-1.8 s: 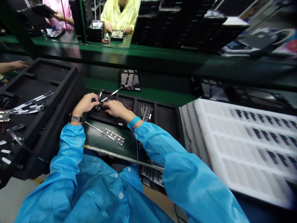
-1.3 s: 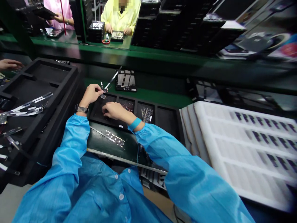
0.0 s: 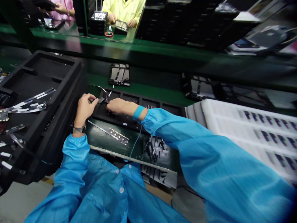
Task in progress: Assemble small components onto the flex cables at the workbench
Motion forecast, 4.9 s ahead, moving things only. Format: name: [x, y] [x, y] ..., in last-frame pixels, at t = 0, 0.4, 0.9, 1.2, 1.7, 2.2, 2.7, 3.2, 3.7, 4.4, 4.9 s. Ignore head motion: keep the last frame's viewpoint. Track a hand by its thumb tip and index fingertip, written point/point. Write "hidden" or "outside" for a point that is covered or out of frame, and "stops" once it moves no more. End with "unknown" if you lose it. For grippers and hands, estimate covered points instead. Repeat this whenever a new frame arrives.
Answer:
strip of small circuit boards with flex cables: [118, 136] [118, 136] [118, 136] [118, 136] [118, 136] [118, 136] [117, 135] [115, 135] [133, 130] [131, 137] [131, 137]
left hand: [96, 100]/[96, 100] [94, 112]/[95, 113] [113, 112]/[114, 111] [110, 111]/[112, 113] [107, 111]/[109, 114] [117, 115]/[118, 118] [125, 141]/[127, 138] [125, 140]/[125, 140] [136, 117]/[136, 116] [142, 112]/[139, 109] [142, 115]/[138, 114]
right hand: [113, 111]/[110, 112] [113, 112]/[110, 112] [129, 112]/[127, 113] [127, 114]/[125, 116] [120, 97]/[118, 98] [154, 106]/[149, 104] [153, 110]/[151, 112] [150, 109]/[148, 111] [146, 111]/[144, 114] [141, 116]/[140, 120] [139, 117]/[139, 121]

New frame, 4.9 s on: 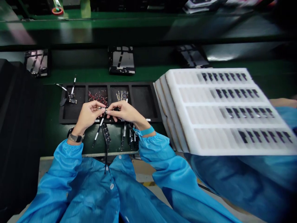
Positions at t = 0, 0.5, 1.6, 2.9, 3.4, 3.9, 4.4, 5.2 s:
black and white flex cable with small board: [105, 113] [102, 113] [66, 98] [89, 107] [92, 109] [93, 109] [95, 109] [77, 79]
left hand: [108, 110]/[105, 108] [107, 111]/[102, 108] [71, 96]/[67, 92] [96, 102]/[91, 101] [100, 105]/[93, 103] [100, 105]/[94, 104] [101, 105]/[95, 104] [83, 81]/[80, 79]
right hand: [104, 113]/[108, 116] [102, 112]/[105, 114] [99, 93]/[99, 94] [96, 107]/[99, 109] [98, 108]/[100, 111] [99, 108]/[101, 111] [100, 109]/[102, 112] [101, 113]/[102, 110]

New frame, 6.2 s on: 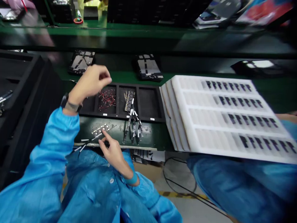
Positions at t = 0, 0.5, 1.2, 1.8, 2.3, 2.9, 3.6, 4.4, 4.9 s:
strip of small circuit boards with flex cables: [100, 130] [105, 128] [107, 128] [108, 130] [107, 131] [102, 127] stops
black and white flex cable with small board: hidden hidden hidden hidden [106, 127] [85, 99] [106, 98] [107, 101] [107, 102]
left hand: [108, 81]/[108, 83] [102, 132]/[103, 127] [105, 131]/[107, 125] [107, 131]/[109, 129] [106, 130]/[108, 129] [91, 103]/[90, 93] [110, 97]/[107, 95] [109, 99]/[107, 97] [109, 99]/[107, 96]
right hand: [102, 139]/[101, 129] [110, 139]/[107, 130] [111, 147]/[109, 133] [113, 144]/[109, 137] [112, 142]/[109, 137] [115, 114]/[112, 118] [111, 102]/[110, 105] [110, 101]/[110, 105] [107, 103]/[109, 107]

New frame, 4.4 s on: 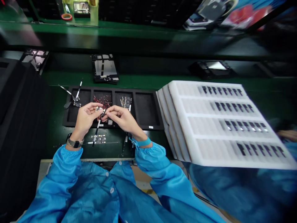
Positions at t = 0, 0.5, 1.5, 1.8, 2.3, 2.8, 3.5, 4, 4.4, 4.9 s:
black and white flex cable with small board: [103, 113] [103, 114] [104, 118] [103, 118] [72, 106] [73, 103] [73, 100] [90, 105] [94, 107] [97, 109]
left hand: [105, 111]/[103, 107] [105, 111]/[102, 106] [109, 118]/[103, 114] [109, 118]/[103, 115] [72, 101]/[67, 101] [71, 100]/[67, 99] [70, 100]/[67, 96] [89, 102]/[85, 98] [94, 103]/[89, 103] [96, 105]/[91, 104]
right hand: [106, 114]/[106, 116] [103, 116]/[105, 118] [103, 121]/[106, 122] [102, 121]/[105, 121] [104, 104]/[103, 103] [100, 100]/[101, 100] [104, 98]/[104, 100] [96, 105]/[97, 108] [96, 107]/[98, 109] [97, 108]/[100, 111]

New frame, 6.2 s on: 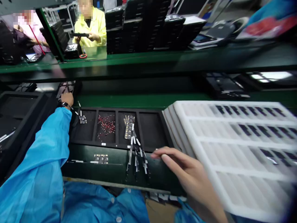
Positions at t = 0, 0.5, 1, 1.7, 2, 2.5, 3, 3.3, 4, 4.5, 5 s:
black and white flex cable with small board: hidden hidden hidden hidden hidden hidden hidden [96, 152] [100, 139] [96, 132] [98, 130]
small black module: hidden hidden [252, 100] [291, 109] [146, 146] [113, 134] [114, 135] [114, 136] [115, 135] [117, 135] hidden
right hand: [158, 153]/[152, 155] outside [257, 114]/[239, 105] [267, 116]/[296, 103] [145, 141]/[145, 143] [106, 137]/[108, 136] [106, 140]/[109, 138] [108, 141]/[108, 139] [107, 139]/[109, 138] [110, 138]/[110, 135] [113, 132]/[111, 136]

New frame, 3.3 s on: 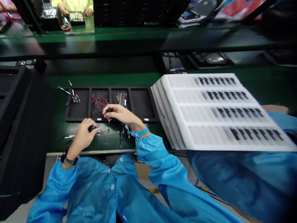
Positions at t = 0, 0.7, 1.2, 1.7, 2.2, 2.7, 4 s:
black and white flex cable with small board: [93, 128] [96, 115] [92, 110] [93, 108] [100, 110] [104, 113] [104, 113]
left hand: [99, 128]/[97, 130] [102, 115]/[102, 113] [98, 109]/[97, 109] [99, 106]/[98, 107] [103, 107]/[102, 106] [108, 111]/[104, 110] [108, 111]/[103, 111]
right hand: [104, 116]/[104, 114] [103, 114]/[104, 114] [106, 114]/[106, 112] [108, 108]/[106, 113] [107, 110]/[107, 112] [106, 113]/[107, 115] [103, 114]/[107, 116]

